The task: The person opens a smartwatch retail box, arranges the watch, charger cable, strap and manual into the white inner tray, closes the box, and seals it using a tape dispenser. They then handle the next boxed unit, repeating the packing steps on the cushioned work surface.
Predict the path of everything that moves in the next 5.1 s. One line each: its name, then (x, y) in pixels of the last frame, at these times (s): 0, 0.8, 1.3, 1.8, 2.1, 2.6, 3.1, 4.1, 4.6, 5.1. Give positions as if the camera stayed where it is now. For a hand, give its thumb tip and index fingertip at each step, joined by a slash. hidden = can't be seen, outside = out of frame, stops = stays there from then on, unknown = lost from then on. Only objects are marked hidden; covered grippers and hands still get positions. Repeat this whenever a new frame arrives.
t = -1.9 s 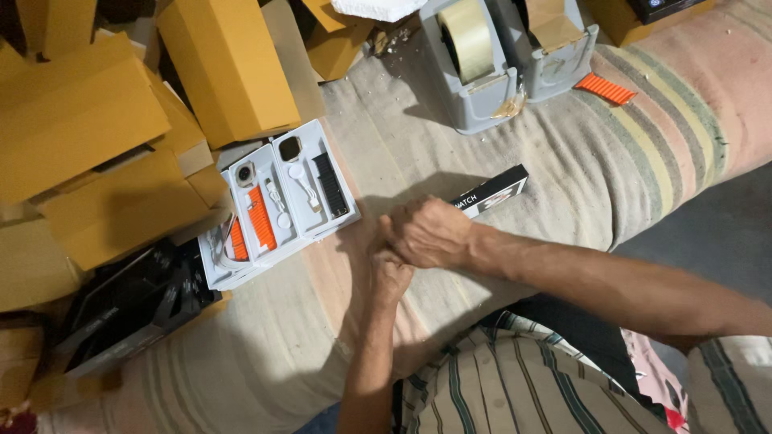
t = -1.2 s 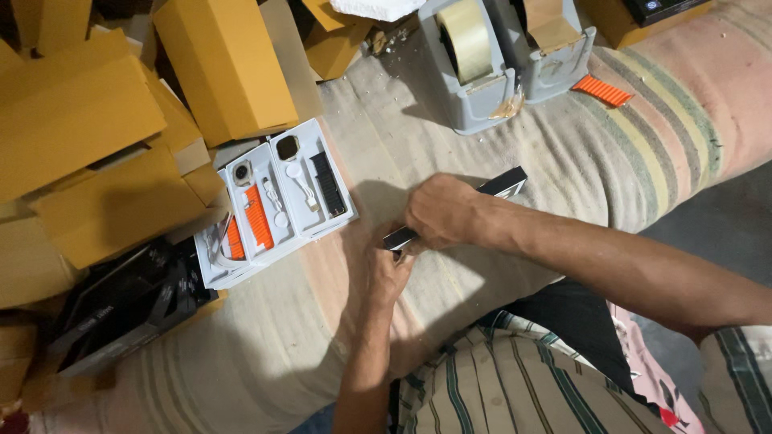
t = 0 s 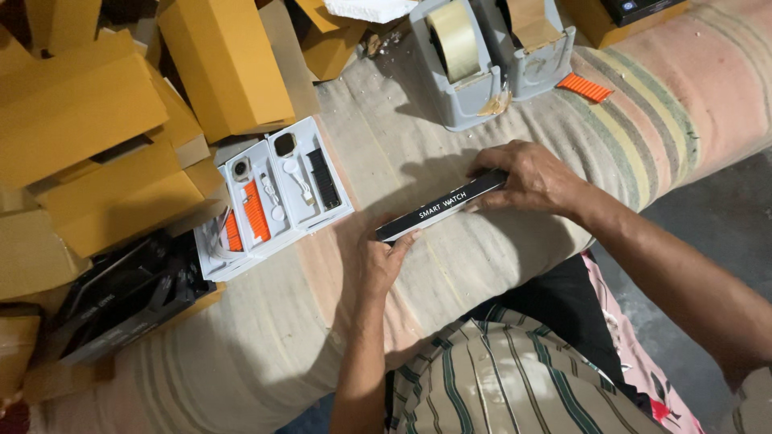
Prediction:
black smartwatch retail box: (442, 206) (464, 255) (461, 253) (463, 221) (468, 222) (476, 233) (460, 243) (439, 240) (441, 207) (425, 215)
left hand: (418, 230)/(405, 224) (428, 276)/(428, 253) (419, 270)/(425, 258) (433, 258)/(430, 242) (439, 264)/(445, 251) (444, 290)/(440, 254) (438, 247)/(437, 256) (437, 227)/(407, 226) (429, 228)/(427, 239) (450, 293)/(399, 252)
right hand: (475, 208)/(476, 176) (477, 238)/(495, 214) (485, 200)/(481, 191) (468, 258)/(462, 257) (489, 231)/(473, 254) (500, 237)/(484, 237) (486, 242)/(478, 249) (450, 234)/(471, 230) (459, 178)/(465, 189) (398, 240)/(410, 184)

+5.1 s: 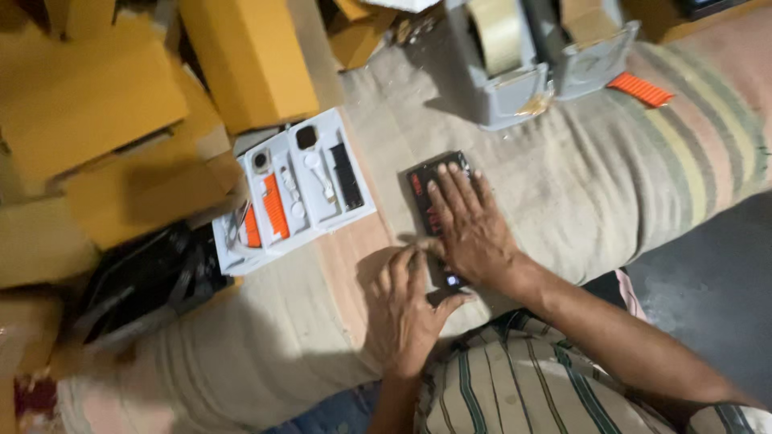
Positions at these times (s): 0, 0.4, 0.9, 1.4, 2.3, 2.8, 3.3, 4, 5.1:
black smartwatch retail box: (449, 217) (454, 227) (455, 216) (461, 220) (457, 208) (452, 207) (451, 208) (449, 212) (436, 206)
left hand: (470, 300)/(419, 254) (478, 282)/(429, 250) (451, 283)/(429, 252) (473, 277)/(427, 243) (470, 274)/(434, 236) (457, 276)/(439, 242) (464, 277)/(439, 242) (444, 160)/(432, 144) (448, 271)/(410, 232)
right hand: (419, 241)/(435, 183) (388, 203)/(395, 151) (443, 295)/(441, 228) (405, 198)/(411, 172) (467, 278)/(463, 220) (487, 273)/(476, 226) (482, 272)/(477, 234) (462, 236)/(462, 194) (437, 242)/(453, 192)

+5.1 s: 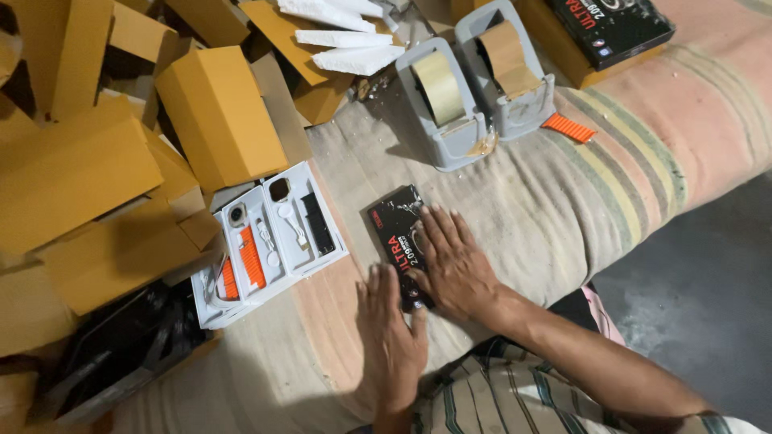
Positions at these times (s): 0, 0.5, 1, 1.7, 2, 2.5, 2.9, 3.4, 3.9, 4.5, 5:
black smartwatch retail box: (408, 241) (416, 253) (415, 249) (416, 242) (426, 249) (423, 245) (418, 242) (415, 240) (416, 245) (422, 249) outside
left hand: (424, 302)/(385, 268) (444, 305)/(396, 276) (440, 304)/(397, 282) (446, 301)/(404, 276) (447, 300)/(401, 274) (443, 297)/(399, 271) (449, 298)/(406, 278) (433, 293)/(404, 269) (419, 306)/(402, 276) (420, 303)/(410, 283) (423, 303)/(413, 283)
right hand: (413, 275)/(424, 226) (377, 259)/(372, 208) (373, 259)/(379, 205) (394, 290)/(383, 237) (373, 233)/(367, 185) (488, 374)/(473, 342) (391, 277)/(395, 209) (408, 314)/(407, 247) (431, 306)/(448, 250) (463, 286)/(463, 219) (691, 22)/outside

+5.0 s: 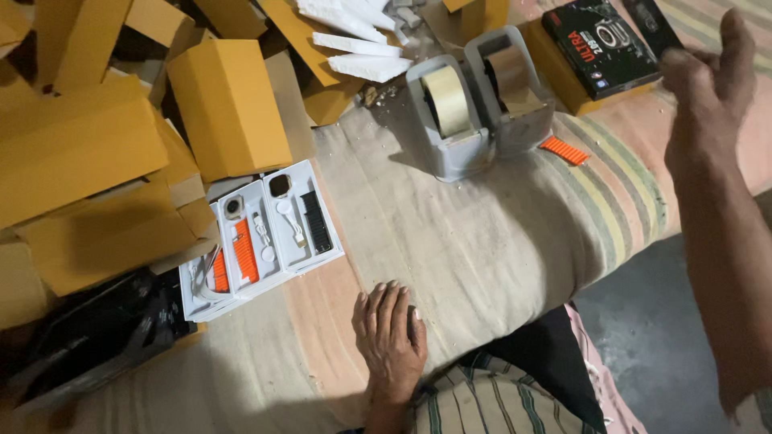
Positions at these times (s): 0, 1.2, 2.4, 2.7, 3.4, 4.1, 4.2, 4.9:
black smartwatch retail box: (657, 30) (586, 31) (593, 33) (593, 32) (591, 40) (596, 47) stops
orange ribbed watch strap: (564, 151) (564, 151) (564, 151) (564, 151) (564, 151) (564, 151) (564, 151) (526, 156)
right hand: (677, 66)/(721, 18) (577, 84)/(632, 29) (584, 88)/(637, 39) (574, 89)/(636, 41) (585, 90)/(643, 42) (593, 102)/(635, 67) (582, 137)/(605, 124) (550, 166)/(531, 154)

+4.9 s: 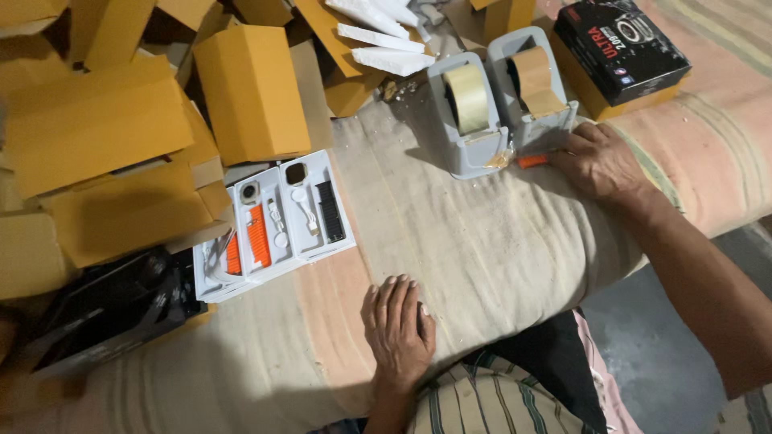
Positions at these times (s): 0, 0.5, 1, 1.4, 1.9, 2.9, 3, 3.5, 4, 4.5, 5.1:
white inner tray: (315, 206) (315, 206) (315, 206) (315, 206) (333, 206) (410, 172) (392, 162) (353, 277) (363, 274) (412, 248) (405, 250)
square smartwatch body: (296, 174) (296, 174) (296, 174) (296, 174) (313, 174) (408, 164) (417, 163) (417, 163) (417, 163) (419, 160) (425, 171)
white charger cable: (305, 210) (305, 210) (305, 210) (305, 210) (323, 211) (428, 196) (439, 195) stops
black ribbed watch strap: (330, 212) (330, 212) (330, 212) (330, 212) (350, 214) hidden hidden (412, 212) (436, 184) (434, 203) (434, 203)
left hand: (420, 305)/(412, 282) (433, 303)/(421, 279) (405, 309)/(401, 289) (335, 265)/(344, 266) (343, 240)/(348, 246) (437, 199)/(392, 171) (408, 202)/(372, 175) (330, 307)/(355, 256) (347, 306)/(370, 262) (398, 245)/(387, 231) (442, 305)/(398, 264)
right hand: (565, 170)/(547, 157) (566, 180)/(561, 171) (448, 265)/(445, 256) (446, 266)/(440, 258) (439, 270)/(436, 260) (428, 294)/(437, 289) (429, 294)/(436, 290) (427, 267)/(420, 240) (431, 220)/(427, 194) (425, 180)/(420, 164) (426, 174)/(418, 154)

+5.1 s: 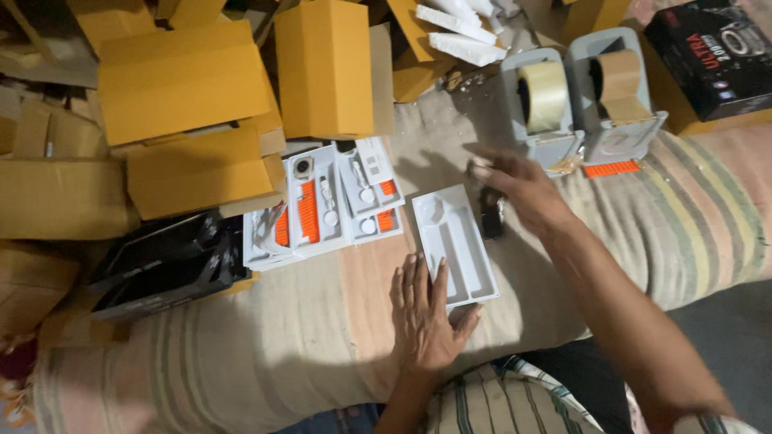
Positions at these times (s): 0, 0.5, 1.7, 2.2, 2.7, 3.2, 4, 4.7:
white inner tray: (455, 246) (455, 237) (459, 223) stops
square smartwatch body: (480, 169) (516, 231) (472, 238) (461, 250) (471, 263) (513, 269) (550, 293) (506, 332)
left hand: (477, 307)/(438, 259) (467, 296)/(425, 254) (430, 233)/(457, 217) (423, 218)/(469, 230) (413, 225)/(500, 202) (514, 285)/(519, 210) (419, 303)/(457, 286) (469, 290)/(515, 307)
right hand: (478, 171)/(471, 150) (569, 207)/(500, 209) (547, 240)/(490, 221) (525, 249)/(531, 220) (524, 259)/(529, 226) (558, 253)/(496, 244) (545, 257)/(510, 278) (544, 299)/(473, 268)

